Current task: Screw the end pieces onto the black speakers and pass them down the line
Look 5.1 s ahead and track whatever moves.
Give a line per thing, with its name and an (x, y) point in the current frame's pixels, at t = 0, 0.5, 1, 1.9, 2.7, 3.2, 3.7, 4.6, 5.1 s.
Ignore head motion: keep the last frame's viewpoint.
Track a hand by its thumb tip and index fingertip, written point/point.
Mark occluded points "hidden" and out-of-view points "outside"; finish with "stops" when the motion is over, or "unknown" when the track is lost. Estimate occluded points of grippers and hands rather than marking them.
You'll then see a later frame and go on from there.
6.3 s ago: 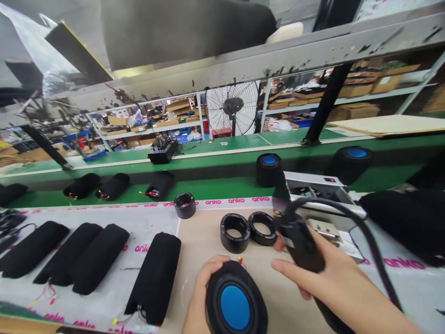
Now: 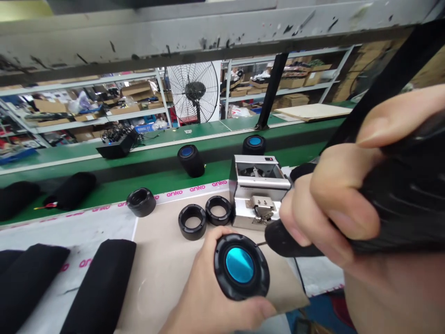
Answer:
black corded electric screwdriver: hidden hidden hidden (300, 168) hidden hidden hidden (387, 131) (296, 172)
black speaker with blue end: (241, 267) (241, 268) (241, 269) (239, 268) (235, 261) (209, 244) (186, 229) (241, 266) (241, 267)
left hand: (282, 320)/(241, 238) (288, 321)/(252, 248) (282, 315)/(230, 233) outside/(227, 231) outside/(232, 230) unknown

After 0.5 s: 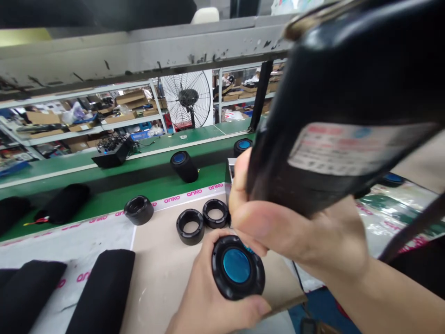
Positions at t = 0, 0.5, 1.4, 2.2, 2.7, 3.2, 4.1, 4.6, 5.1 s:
black corded electric screwdriver: hidden hidden (286, 169) hidden hidden hidden (350, 135) (283, 173) hidden
black speaker with blue end: (238, 268) (238, 270) (237, 268) (232, 262) (207, 247) (184, 234) (238, 267) (238, 267) (240, 273)
left hand: (283, 315)/(248, 248) (277, 311)/(227, 235) outside/(225, 233) outside/(229, 232) unknown

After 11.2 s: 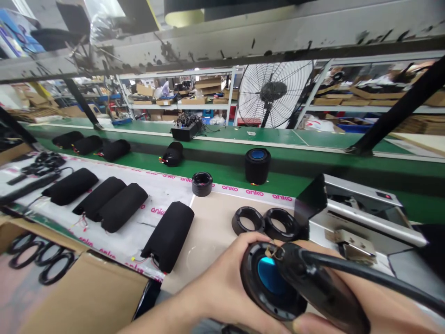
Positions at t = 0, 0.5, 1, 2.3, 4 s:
black speaker with blue end: (270, 280) (272, 276) (283, 281) (337, 298) (339, 297)
left hand: outside/(274, 246) outside/(272, 238) outside/(282, 243) outside/(331, 259) outside/(335, 261)

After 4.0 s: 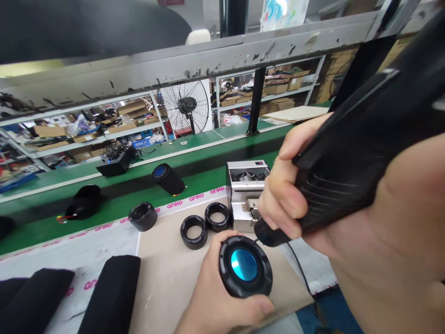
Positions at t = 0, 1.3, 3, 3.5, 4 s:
left hand: (272, 308)/(240, 237) outside/(234, 233) outside/(237, 235) unknown

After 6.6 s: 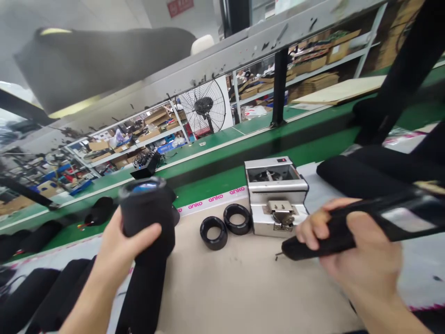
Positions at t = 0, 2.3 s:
black corded electric screwdriver: (358, 225) (275, 235)
black speaker with blue end: (148, 221) (137, 253)
left hand: (161, 222)/(147, 209) (151, 256)/(107, 219)
right hand: (344, 207)/(327, 211) (243, 234)/(255, 233)

